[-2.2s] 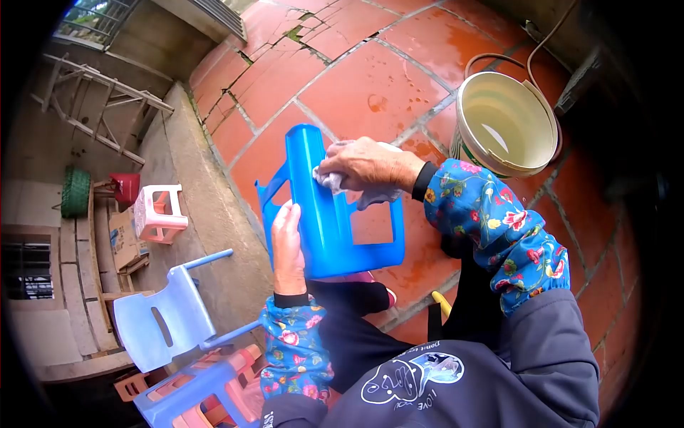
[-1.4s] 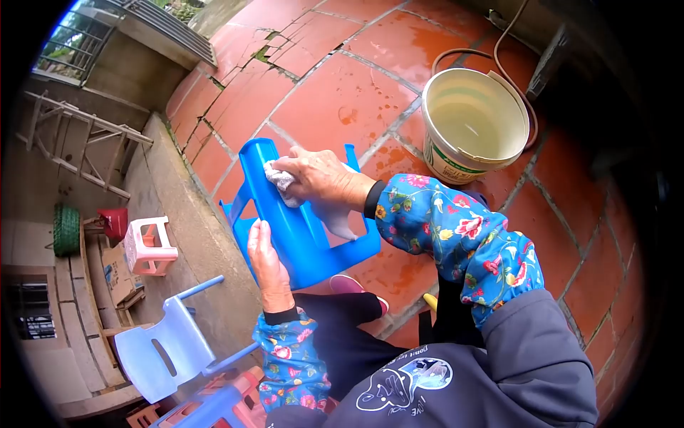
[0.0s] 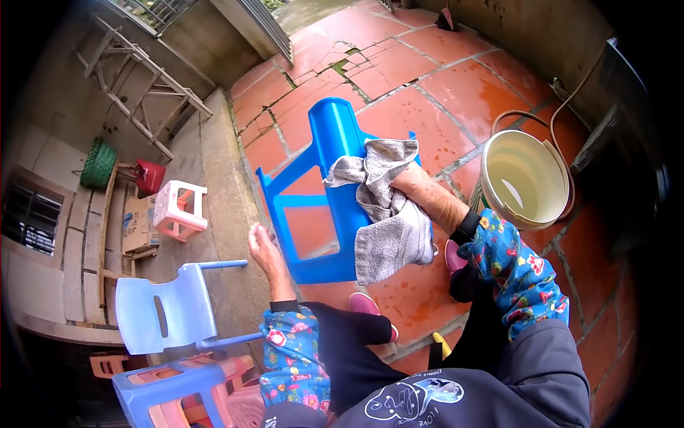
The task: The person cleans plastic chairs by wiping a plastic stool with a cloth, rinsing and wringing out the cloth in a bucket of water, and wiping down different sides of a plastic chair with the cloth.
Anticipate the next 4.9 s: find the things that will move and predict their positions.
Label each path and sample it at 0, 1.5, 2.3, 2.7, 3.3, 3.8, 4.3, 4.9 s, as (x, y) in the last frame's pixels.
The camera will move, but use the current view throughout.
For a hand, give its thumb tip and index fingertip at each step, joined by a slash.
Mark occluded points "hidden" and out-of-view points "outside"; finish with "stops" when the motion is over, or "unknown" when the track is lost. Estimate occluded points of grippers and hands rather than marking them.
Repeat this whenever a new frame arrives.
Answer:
bright blue plastic stool: (337, 203) (341, 223) (327, 230) (339, 234) (324, 232) (330, 232) (338, 244) (366, 248)
gray cloth: (383, 203) (375, 174) (386, 178) (379, 172) (407, 208) (415, 130) (355, 153) (356, 191)
left hand: (260, 226)/(266, 221) (342, 209)/(336, 203) (325, 211)/(319, 210) (357, 214)/(347, 217) (376, 220)/(361, 213) (358, 207)/(345, 205) (377, 210)/(369, 214) (357, 195)/(361, 184)
right hand: (371, 178)/(364, 165) (356, 152)/(358, 149) (374, 156)/(373, 150) (366, 165)/(368, 137) (381, 177)/(384, 156) (407, 106)/(407, 98) (395, 45)/(354, 38) (371, 216)/(349, 188)

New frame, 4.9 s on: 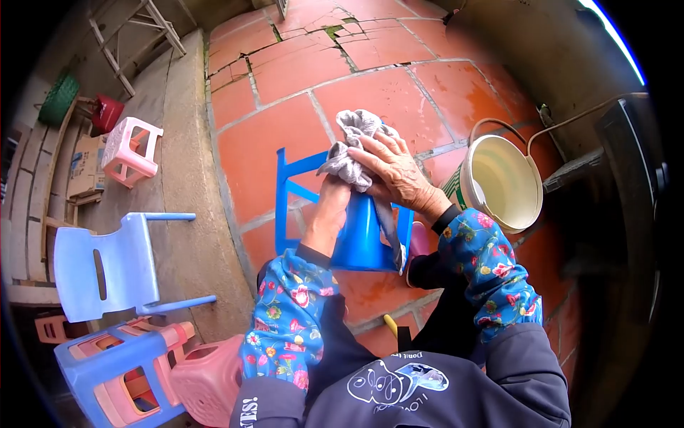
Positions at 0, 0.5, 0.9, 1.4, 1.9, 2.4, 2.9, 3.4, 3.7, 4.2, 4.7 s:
bright blue plastic stool: (351, 219) (348, 206) (331, 197) (333, 202) (330, 185) (299, 185) (326, 190) (317, 192) (305, 187) (295, 178) (312, 161)
gray cloth: (355, 155) (377, 130) (401, 107) (334, 102) (383, 119) (321, 178) (359, 109) (339, 127) (372, 182) (381, 178) (386, 168)
left hand: (355, 160)/(355, 149) (367, 181)/(359, 165) (341, 177)/(331, 159) (332, 165)/(323, 152) (322, 162)/(317, 151) (264, 159)/(261, 153) (298, 159)/(295, 155) (264, 157)/(280, 152) (254, 163)/(273, 155) (213, 172)/(240, 160) (223, 172)/(240, 174)
right hand: (363, 186)/(350, 150) (380, 110)/(392, 88) (419, 64)/(412, 61) (339, 117)/(341, 99) (381, 79)/(383, 68) (335, 201)/(316, 180) (340, 121)/(342, 100) (331, 157)/(325, 134) (369, 146)/(366, 132) (378, 129)/(365, 139) (371, 133)/(360, 107)

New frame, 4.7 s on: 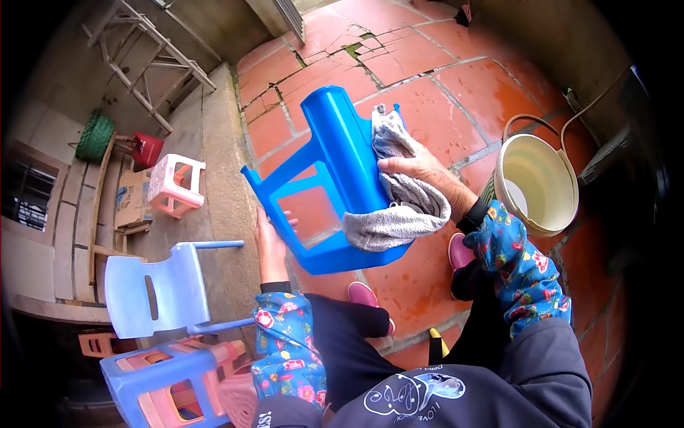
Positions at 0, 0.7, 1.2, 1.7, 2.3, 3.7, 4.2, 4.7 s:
bright blue plastic stool: (340, 190) (357, 187) (375, 199) (370, 212) (368, 221) (360, 204) (319, 208) (304, 211)
gray cloth: (404, 193) (409, 161) (407, 186) (401, 204) (421, 202) (525, 178) hidden hidden
left hand: (261, 206)/(278, 206) (356, 150)/(365, 157) (361, 156)/(372, 180) (356, 169)/(367, 179) (355, 179)/(368, 190) (316, 171)/(332, 170) (262, 191)/(284, 184) (234, 219)/(256, 205)
right hand: (383, 163)/(375, 135) (401, 130)/(396, 114) (385, 131)/(392, 114) (390, 161)/(378, 143) (389, 181)/(380, 170) (527, 162)/(531, 149) (405, 215)/(405, 171) (346, 174)/(357, 134)

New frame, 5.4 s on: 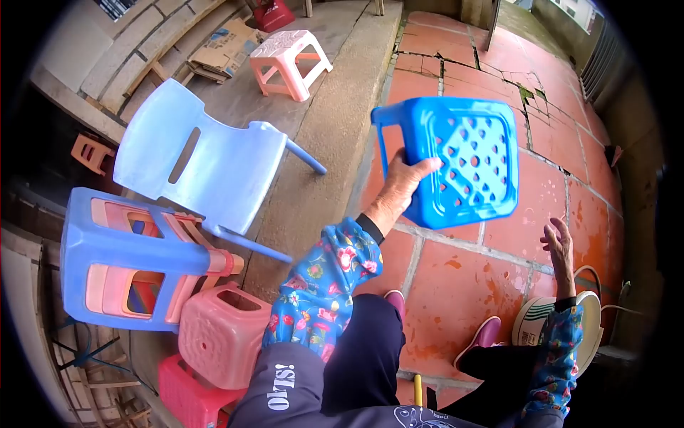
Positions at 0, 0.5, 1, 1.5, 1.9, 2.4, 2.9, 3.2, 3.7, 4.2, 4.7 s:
bright blue plastic stool: (449, 163) (325, 94) (331, 93) (304, 84) stops
gray cloth: hidden hidden hidden hidden hidden hidden (561, 319) (561, 319) (561, 319) (560, 323) (585, 345)
light blue plastic chair with backrest: (205, 160) (205, 160) (205, 160) (205, 160) (205, 160) (241, 183) (420, 182) (484, 188) (501, 198) stops
left hand: (439, 162)/(429, 147) (296, 81)/(296, 86) (361, 138)/(344, 112) (338, 135)/(322, 112) (245, 197)/(259, 191) (287, 239)/(291, 228) (412, 262)/(415, 251) (453, 256)/(454, 245) (479, 262)/(479, 259) (520, 276)/(514, 269) (583, 346)/(582, 333)
right hand: (546, 227)/(549, 219) (534, 285)/(538, 279) (522, 287)/(526, 281) (520, 294)/(522, 289) (523, 306)/(525, 296) (511, 320)/(514, 310) (474, 244)/(468, 244) (491, 264)/(491, 259) (514, 270)/(518, 265) (557, 329)/(567, 316) (606, 345)/(608, 339)

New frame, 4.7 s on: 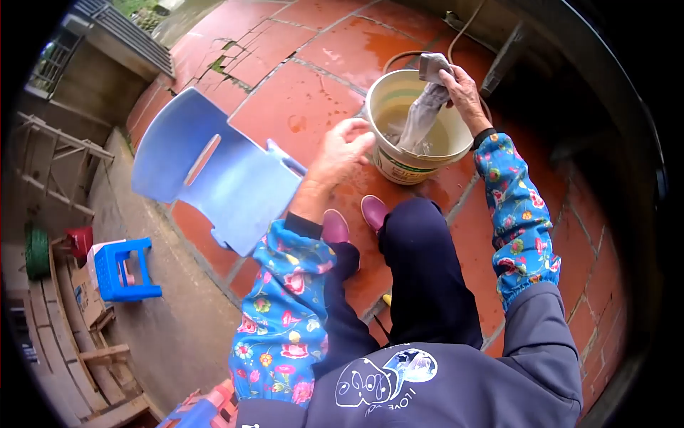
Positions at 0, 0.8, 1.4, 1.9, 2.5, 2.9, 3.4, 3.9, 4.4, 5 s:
gray cloth: (425, 105) (416, 147) (408, 92) (407, 124) (410, 116) (406, 107) (411, 92) (417, 71) (428, 77) (433, 87)
left hand: (375, 133)/(370, 126) (390, 140)/(375, 110) (394, 82)/(399, 98) (408, 128)/(396, 121) (396, 100)/(385, 117) (398, 107)/(392, 105) (405, 122)/(388, 122) (379, 88)/(403, 98) (404, 75)/(418, 76) (412, 63)/(423, 70)
right hand: (441, 73)/(439, 67) (414, 161)/(412, 157) (424, 72)/(416, 72) (414, 128)/(412, 120) (410, 116)/(406, 111) (407, 100)/(403, 95) (404, 140)/(404, 135) (429, 60)/(425, 54) (443, 42)/(441, 37) (448, 61)/(438, 60)

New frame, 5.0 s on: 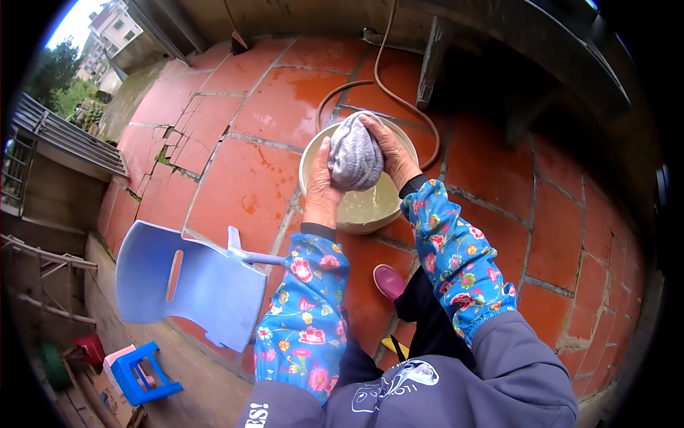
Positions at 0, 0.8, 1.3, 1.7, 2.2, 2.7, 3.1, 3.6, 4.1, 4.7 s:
gray cloth: (355, 153) (344, 155) (332, 151) (341, 160) (338, 172) (337, 169) (347, 150) (335, 145) (372, 143) (363, 162)
left hand: (324, 137)/(341, 134) (368, 168)/(338, 147) (319, 149)/(332, 138) (337, 155)/(343, 147) (365, 172)/(342, 149) (303, 139)/(306, 134) (307, 144)/(350, 148) (325, 140)/(307, 124) (377, 150)/(389, 127) (398, 197)/(396, 189)
right hand: (363, 117)/(353, 118) (341, 146)/(334, 138) (351, 103)/(340, 106) (331, 120)/(329, 116) (333, 154)/(328, 145) (333, 135)/(331, 135) (358, 122)/(356, 121) (358, 116)/(353, 113) (340, 115)/(332, 117) (335, 159)/(331, 164)

